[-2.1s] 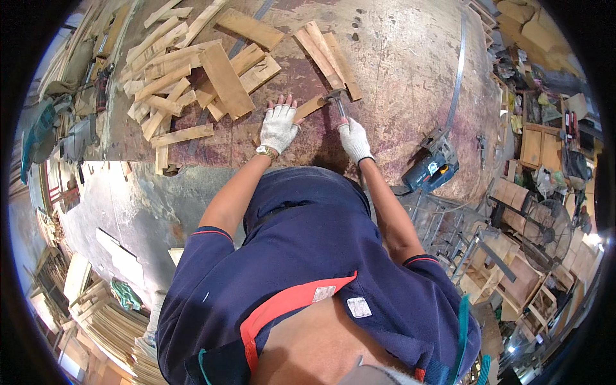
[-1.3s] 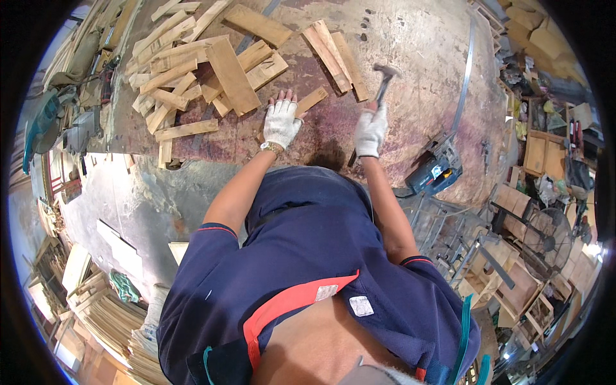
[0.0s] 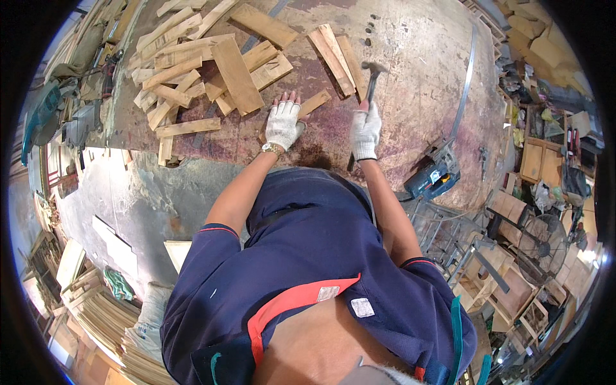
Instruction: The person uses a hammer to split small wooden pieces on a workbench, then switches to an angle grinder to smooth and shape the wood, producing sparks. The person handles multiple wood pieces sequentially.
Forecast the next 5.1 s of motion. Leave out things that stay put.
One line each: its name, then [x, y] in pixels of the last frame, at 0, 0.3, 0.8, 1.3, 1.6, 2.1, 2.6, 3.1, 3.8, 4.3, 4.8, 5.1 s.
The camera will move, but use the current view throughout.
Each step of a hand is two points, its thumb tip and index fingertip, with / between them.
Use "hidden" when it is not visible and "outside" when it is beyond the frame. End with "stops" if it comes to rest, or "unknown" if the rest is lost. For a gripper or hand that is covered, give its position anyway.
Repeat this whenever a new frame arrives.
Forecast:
claw hammer: [371, 89] [359, 85] [357, 88] [348, 105] [369, 82] [349, 100] [333, 110] [329, 95] [336, 104] [351, 105] [374, 105] [366, 104]
tan wooden strip: [302, 111] [302, 110] [300, 110] [303, 109] [301, 109] [302, 108] [303, 107] [299, 110] [302, 110] [292, 110] [289, 111] [296, 106]
left hand: [303, 119]/[297, 98] [303, 118]/[296, 98] [303, 118]/[295, 99] [305, 116]/[298, 97] [303, 117]/[297, 98] [304, 117]/[297, 96] [306, 116]/[299, 95] [302, 118]/[296, 98] [304, 116]/[298, 97] [292, 114]/[286, 106] [303, 135]/[294, 130] [292, 116]/[286, 103]
right hand: [357, 102]/[357, 104] [353, 99]/[351, 106] [351, 99]/[347, 109] [343, 108]/[345, 117] [360, 96]/[352, 109] [345, 108]/[345, 113] [334, 120]/[341, 122] [332, 108]/[340, 112] [338, 117]/[346, 116] [352, 115]/[356, 124] [370, 113]/[363, 126] [361, 117]/[359, 125]

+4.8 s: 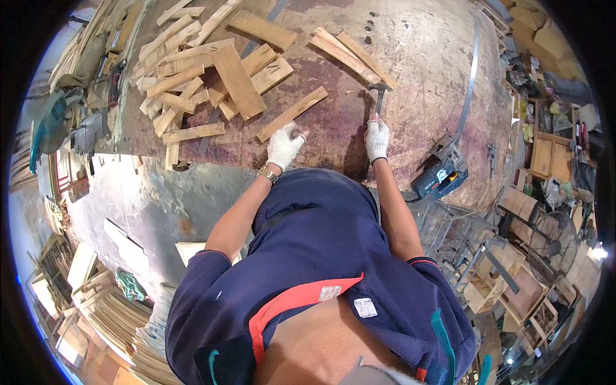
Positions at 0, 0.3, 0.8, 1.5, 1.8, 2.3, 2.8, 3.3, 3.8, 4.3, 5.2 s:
claw hammer: [378, 105] [370, 104] [346, 104] [332, 100] [328, 109] [379, 69] [368, 59] [368, 68] [363, 116] [378, 113] [371, 114]
tan wooden strip: [293, 114] [299, 108] [306, 104] [304, 105] [305, 105] [306, 103] [305, 104] [305, 104] [304, 104] [345, 57] [342, 59]
orange-tan wooden strip: [176, 102] [176, 102] [176, 102] [176, 102] [176, 102] [176, 102] [176, 102] [176, 102] [176, 102] [176, 102] [238, 90]
left hand: [307, 137]/[299, 132] [296, 118]/[289, 105] [312, 113]/[295, 89] [310, 114]/[291, 91] [309, 114]/[292, 91] [310, 115]/[293, 92] [310, 116]/[292, 93] [310, 114]/[293, 93] [306, 113]/[294, 105] [345, 69]/[338, 69] [258, 96]/[260, 98]
right hand: [375, 113]/[368, 126] [366, 117]/[364, 126] [339, 116]/[344, 120] [329, 117]/[338, 115] [334, 128]/[340, 121] [373, 82]/[371, 93] [361, 81]/[367, 79] [356, 89]/[363, 87] [360, 127]/[359, 132] [374, 124]/[371, 134] [367, 125]/[364, 134]

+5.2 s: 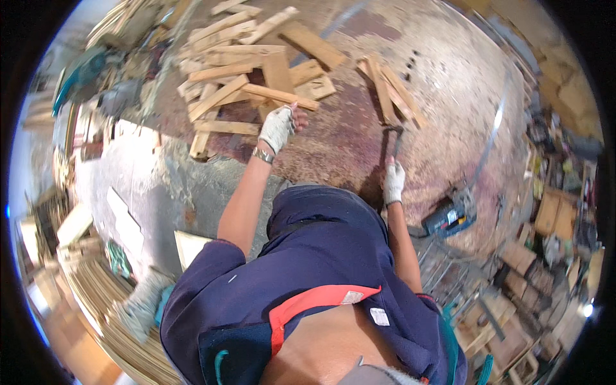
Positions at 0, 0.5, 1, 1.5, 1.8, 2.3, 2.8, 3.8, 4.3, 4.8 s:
claw hammer: [396, 147] [392, 147] [395, 146] [383, 140] [413, 143] [402, 151] [381, 148] [405, 132] [395, 131] [399, 134]
orange-tan wooden strip: [280, 96] [336, 122] [352, 136] [352, 136] [352, 133] [351, 135] [349, 136] [344, 140] stops
left hand: [296, 107]/[297, 109] [325, 130]/[329, 113] [348, 149]/[347, 124] [345, 145]/[346, 125] [345, 144]/[344, 126] [342, 147]/[344, 125] [344, 149]/[344, 127] [337, 150]/[341, 129] stops
right hand: [391, 156]/[386, 165] [389, 155]/[384, 165] [392, 156]/[386, 165] [381, 153]/[380, 162] [403, 155]/[399, 160] [391, 165]/[393, 168] [379, 166]/[385, 166] [403, 147]/[401, 155] [389, 152]/[391, 156] [393, 155]/[395, 154]

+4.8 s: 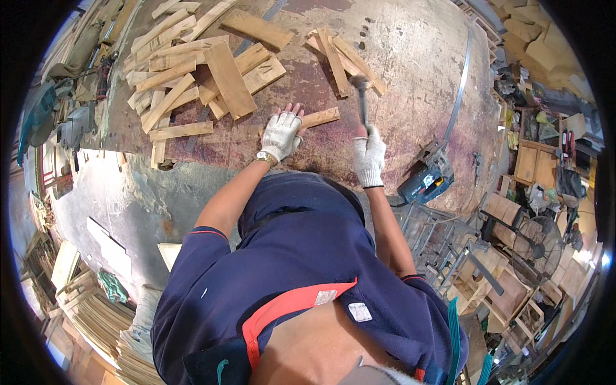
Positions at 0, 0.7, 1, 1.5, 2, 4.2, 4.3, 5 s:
claw hammer: [363, 106] [343, 130] [365, 139] [377, 141] [375, 140] [375, 139] [376, 140] [343, 136]
orange-tan wooden strip: [307, 120] [298, 125] [308, 123] [342, 69] stops
pale wooden strip: [181, 131] [181, 131] [181, 131] [181, 131] [181, 131] [263, 133] [267, 131] [287, 120]
left hand: [301, 131]/[301, 111] [271, 104]/[278, 90] [297, 137]/[298, 116] [345, 82]/[328, 62] [184, 99]/[173, 89] [284, 139]/[280, 141] [284, 147]/[277, 132] [295, 126]/[294, 106]
right hand: [359, 128]/[361, 127] [343, 146]/[346, 146] [362, 152]/[358, 158] [374, 149]/[369, 161] [375, 148]/[368, 161] [373, 152]/[368, 165] [373, 152]/[367, 165] [346, 153]/[347, 154]

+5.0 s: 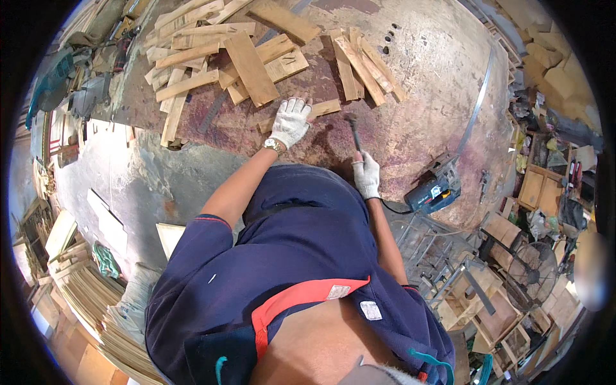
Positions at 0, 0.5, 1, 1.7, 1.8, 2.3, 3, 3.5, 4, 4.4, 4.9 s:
claw hammer: [355, 137] [353, 114] [354, 119] [392, 134] [395, 139] [388, 135] [382, 129] [354, 117] [360, 121] [359, 114] [365, 107]
pale wooden strip: [301, 115] [301, 115] [300, 115] [359, 72] [374, 56] [390, 49] stops
long pale wooden strip: [187, 86] [187, 86] [187, 86] [187, 86] [187, 86] [187, 85] [304, 118] stops
left hand: [309, 121]/[310, 102] [311, 121]/[310, 99] [312, 122]/[310, 99] [357, 63]/[348, 65] [360, 54]/[346, 50] [198, 87]/[192, 74] [320, 124]/[313, 99] stops
right hand: [357, 153]/[358, 155] [354, 133]/[359, 133] [351, 136]/[358, 134] [387, 148]/[376, 155] [392, 151]/[379, 156] [390, 146]/[377, 155] [380, 144]/[373, 154] [355, 136]/[356, 139] [356, 142]/[362, 141] [356, 134]/[361, 138] [357, 129]/[363, 127]

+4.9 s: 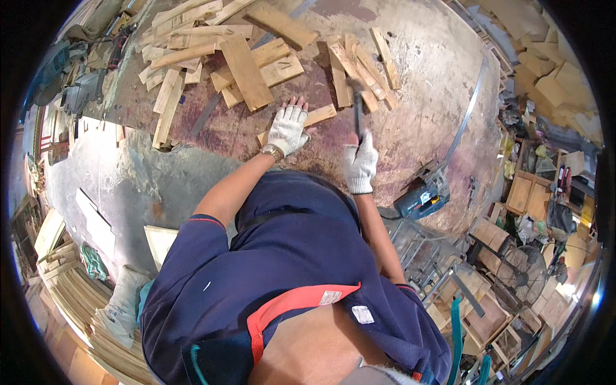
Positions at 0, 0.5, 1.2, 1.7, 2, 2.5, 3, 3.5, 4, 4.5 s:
claw hammer: [359, 114] [353, 100] [349, 132] [350, 129] [352, 130] [355, 120] [341, 127] [357, 135] [387, 143] [387, 144]
long pale wooden strip: [298, 122] [300, 123] [300, 128] [300, 128] [300, 127] [300, 124] [300, 124] [300, 124] [362, 62] [371, 58]
left hand: [312, 130]/[306, 103] [309, 125]/[307, 110] [312, 127]/[310, 115] [311, 128]/[310, 114] [312, 128]/[311, 113] [311, 124]/[306, 107] [311, 124]/[307, 102] [305, 131]/[303, 114] [357, 65]/[340, 53] [186, 100]/[164, 103]
right hand: [350, 134]/[356, 133] [356, 124]/[362, 128] [351, 148]/[359, 149] [350, 151]/[356, 154] [350, 151]/[357, 155] [356, 143]/[361, 147] [344, 142]/[350, 142] [355, 151]/[354, 158] [381, 150]/[374, 163] [382, 150]/[375, 165]

